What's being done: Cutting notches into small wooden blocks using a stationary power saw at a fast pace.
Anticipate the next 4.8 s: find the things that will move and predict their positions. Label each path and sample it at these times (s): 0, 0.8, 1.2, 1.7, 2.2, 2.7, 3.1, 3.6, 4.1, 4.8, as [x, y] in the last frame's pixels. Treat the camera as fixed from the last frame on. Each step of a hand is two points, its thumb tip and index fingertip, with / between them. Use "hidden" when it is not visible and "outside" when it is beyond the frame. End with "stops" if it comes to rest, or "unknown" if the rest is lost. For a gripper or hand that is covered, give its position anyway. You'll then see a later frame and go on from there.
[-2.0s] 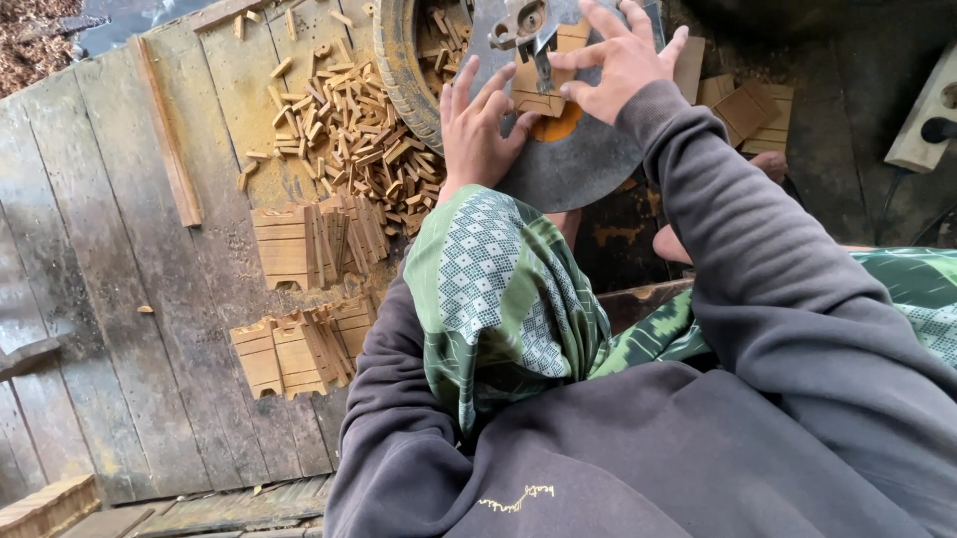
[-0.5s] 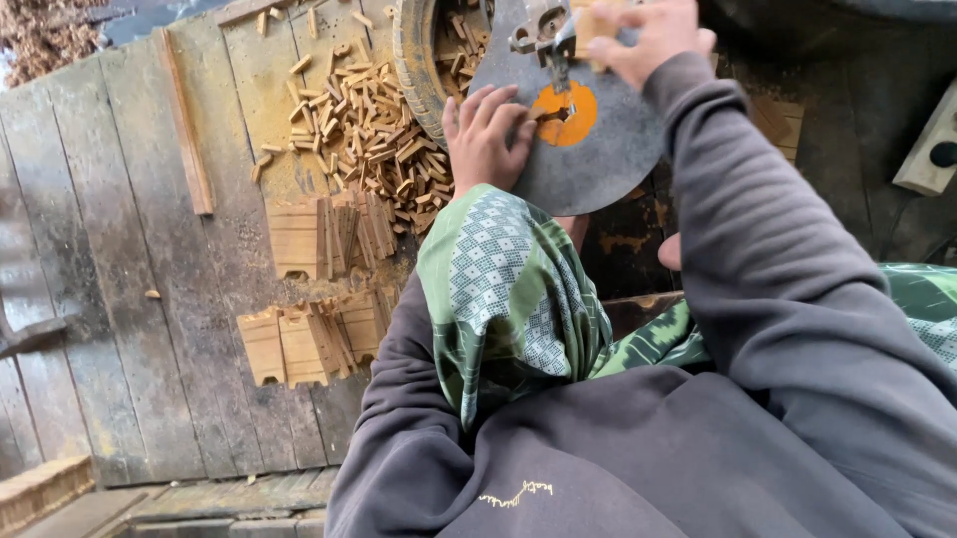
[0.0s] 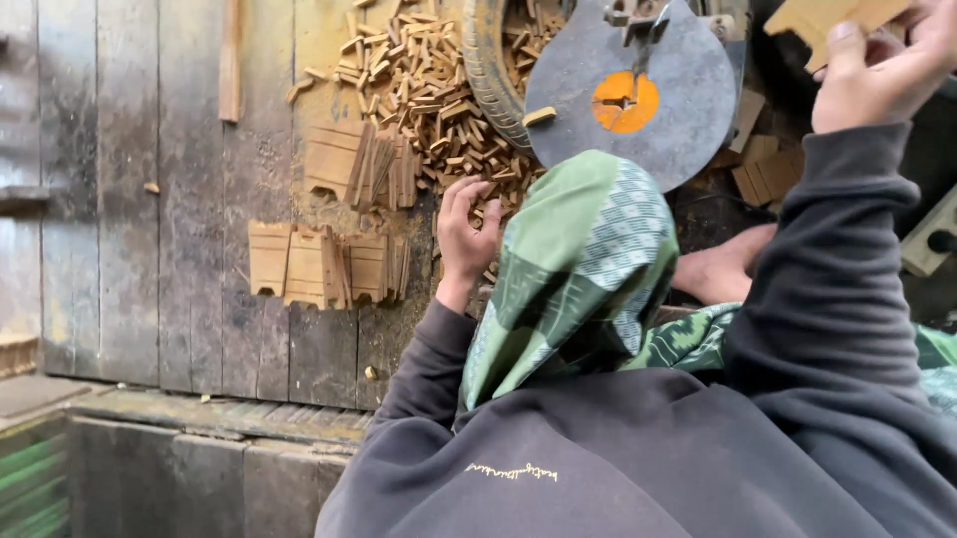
grooved wooden block: [827, 21] [325, 117] [336, 128] [330, 151] stops
grooved wooden block: [767, 178] [767, 178] [767, 178] [775, 174] [805, 160] [692, 126] [638, 146] [624, 142] [622, 139] [619, 136]
left hand: [492, 200]/[487, 186] [355, 138]/[275, 102] [371, 147]/[304, 128] [368, 119]/[288, 107] [480, 89]/[464, 57] [537, 99]/[541, 89] [612, 134]/[610, 103] [607, 136]/[613, 108] [606, 126]/[613, 108] [603, 121]/[609, 107]
right hand: [852, 25]/[882, 19] [742, 78]/outside [855, 125]/[862, 93] [795, 197]/[775, 142] [791, 181]/[826, 159] [684, 156]/[726, 96] [620, 173]/[659, 128] [604, 165]/[645, 122] [599, 169]/[642, 124] [594, 161]/[637, 122]

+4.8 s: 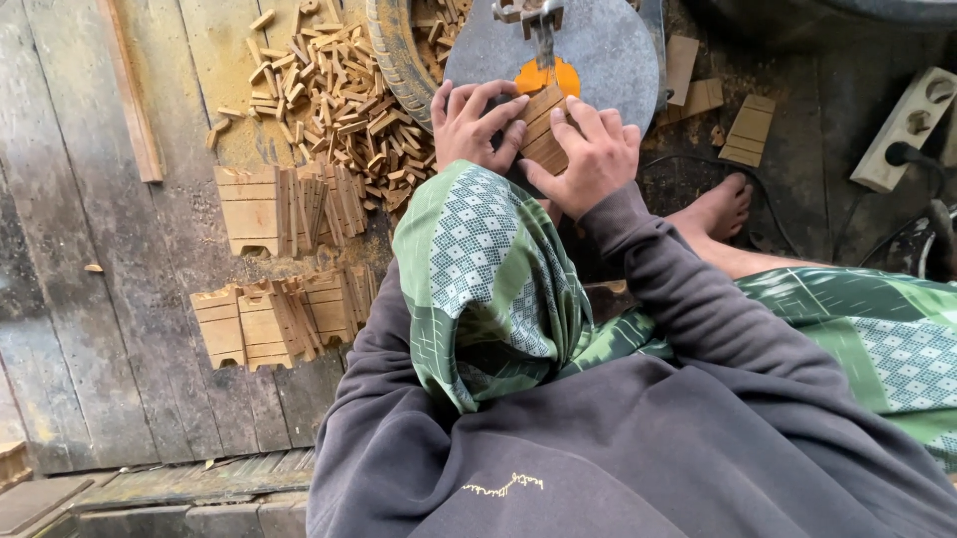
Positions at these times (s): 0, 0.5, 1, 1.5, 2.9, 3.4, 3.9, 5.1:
grooved wooden block: [546, 129] [547, 126] [552, 122] [563, 120] [572, 101] [572, 98] [572, 92] [570, 85]
left hand: [522, 121]/[526, 104] [523, 122]/[527, 101] [528, 126]/[529, 109] [537, 151]/[533, 116] [558, 145]/[536, 82] [558, 140]/[537, 74] [557, 135]/[535, 66] [557, 126]/[533, 56]
right hand: [522, 166]/[557, 116] [524, 164]/[558, 113] [537, 162]/[560, 111] [554, 162]/[563, 106] [565, 139]/[563, 85] [564, 136]/[561, 80] [563, 130]/[559, 77] [559, 121]/[557, 68]

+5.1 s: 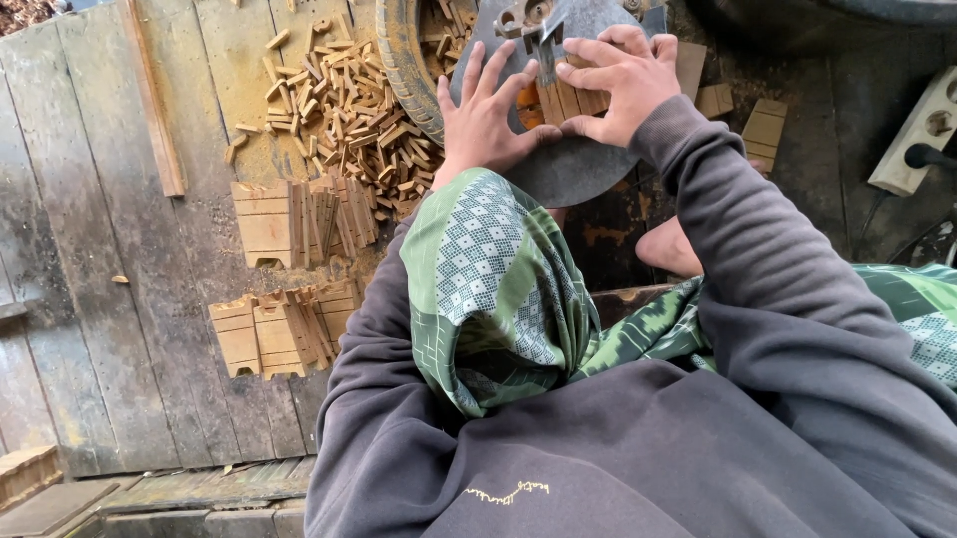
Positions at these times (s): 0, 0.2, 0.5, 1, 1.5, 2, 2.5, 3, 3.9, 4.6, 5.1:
grooved wooden block: [573, 94] [573, 92] [572, 90] [571, 86] [569, 72] [560, 61] [541, 61] [537, 45] [570, 154] [561, 142] [557, 139]
left hand: [561, 135]/[536, 66] [558, 129]/[535, 65] [557, 125]/[535, 62] [556, 122]/[534, 61] [552, 128]/[529, 59] [536, 105]/[506, 91] [537, 107]/[501, 103] [526, 91]/[501, 54] [535, 168]/[525, 129] [537, 154]/[536, 123] [537, 149]/[532, 119]
right hand: [563, 129]/[560, 77] [563, 126]/[559, 76] [563, 123]/[558, 74] [564, 118]/[558, 68] [562, 106]/[558, 64] [564, 96]/[559, 59] [561, 86]/[560, 55] [563, 66]/[565, 45] [564, 188]/[582, 144] [541, 174]/[568, 138] [538, 168]/[563, 135]

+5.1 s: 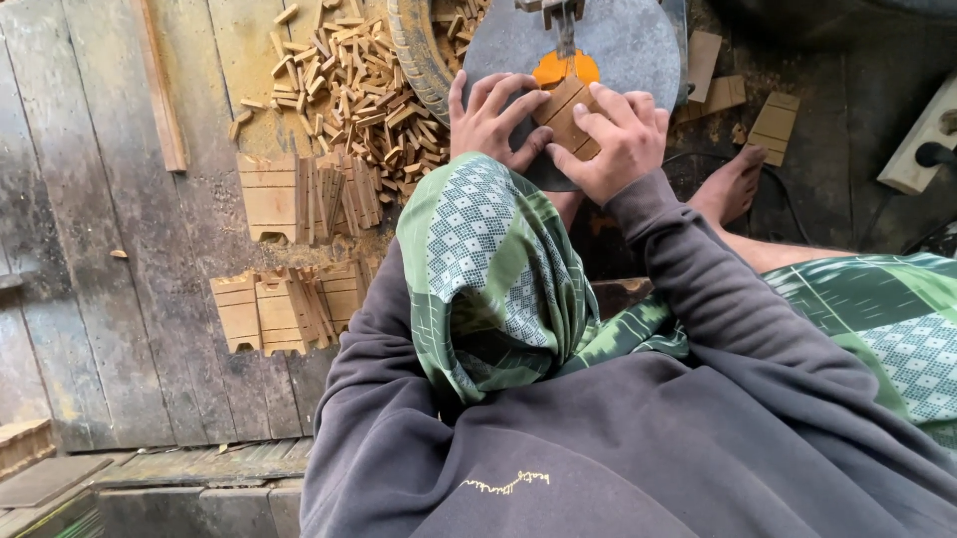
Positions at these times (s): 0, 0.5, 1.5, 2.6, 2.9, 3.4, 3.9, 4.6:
grooved wooden block: [571, 118] [571, 114] [590, 91] [590, 78] [589, 76] [588, 72] [585, 59] [570, 51]
left hand: [550, 128]/[547, 96] [549, 123]/[544, 94] [560, 121]/[554, 62] [562, 116]/[554, 62] [564, 112]/[552, 60] [561, 108]/[551, 56] [566, 104]/[544, 57] [552, 89]/[533, 71]
right hand: [550, 148]/[577, 115] [549, 145]/[577, 110] [585, 126]/[587, 96] [581, 111]/[588, 77] [582, 109]/[585, 74] [581, 104]/[583, 66] [581, 89]/[578, 61] [581, 60]/[579, 35]

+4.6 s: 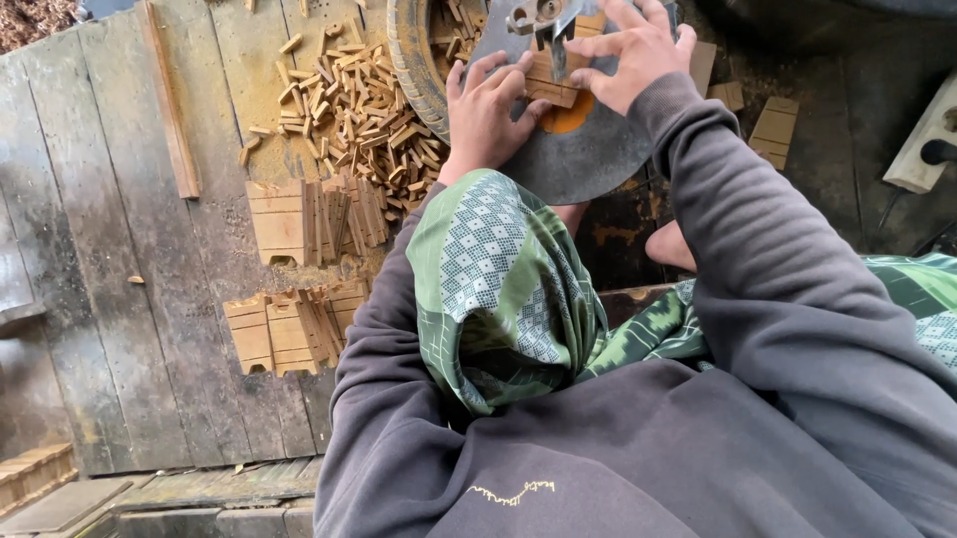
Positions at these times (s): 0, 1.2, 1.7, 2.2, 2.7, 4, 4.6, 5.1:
grooved wooden block: [562, 66] outside [374, 144] [246, 204] [277, 220] stops
narrow grooved wooden block: [773, 131] [773, 131] [773, 131] [773, 131] [780, 119] [659, 85] [587, 131] [583, 133]
left hand: [547, 103]/[527, 86] [473, 208]/[447, 180] [423, 171]/[343, 107] [272, 207]/[197, 194] [311, 183]/[204, 187] [470, 95]/[463, 77] [557, 139]/[561, 109] [557, 133]/[559, 111]
right hand: [573, 74]/[571, 49] [697, 23]/outside [423, 182]/[409, 110] outside [722, 140]/[757, 81] [659, 127]/[673, 37] [580, 167]/[590, 130] [571, 162]/[584, 128]

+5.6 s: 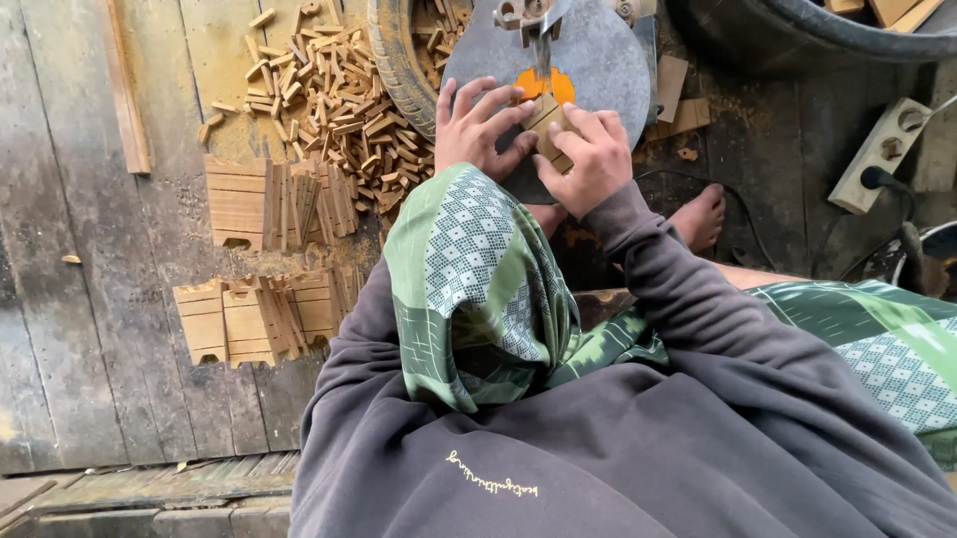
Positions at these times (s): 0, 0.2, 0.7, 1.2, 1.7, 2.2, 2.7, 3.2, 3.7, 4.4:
narrow grooved wooden block: [552, 130] [549, 130] [549, 129] [551, 127] [551, 126] [558, 122] [562, 110] [565, 98] [565, 94] [563, 88]
left hand: [536, 134]/[531, 109] [533, 131]/[530, 109] [534, 131]/[530, 107] [532, 129]/[528, 104] [532, 130]/[530, 104] [526, 120]/[531, 106] [530, 121]/[516, 122] [543, 121]/[536, 93] [544, 116]/[534, 88] [542, 113]/[533, 89]
right hand: [538, 155]/[553, 130] [537, 154]/[553, 128] [537, 152]/[552, 128] [536, 150]/[552, 126] [536, 150]/[551, 125] [548, 149]/[556, 122] [561, 138]/[559, 118] [556, 121]/[563, 100] [558, 116]/[562, 97] [557, 106]/[561, 93]

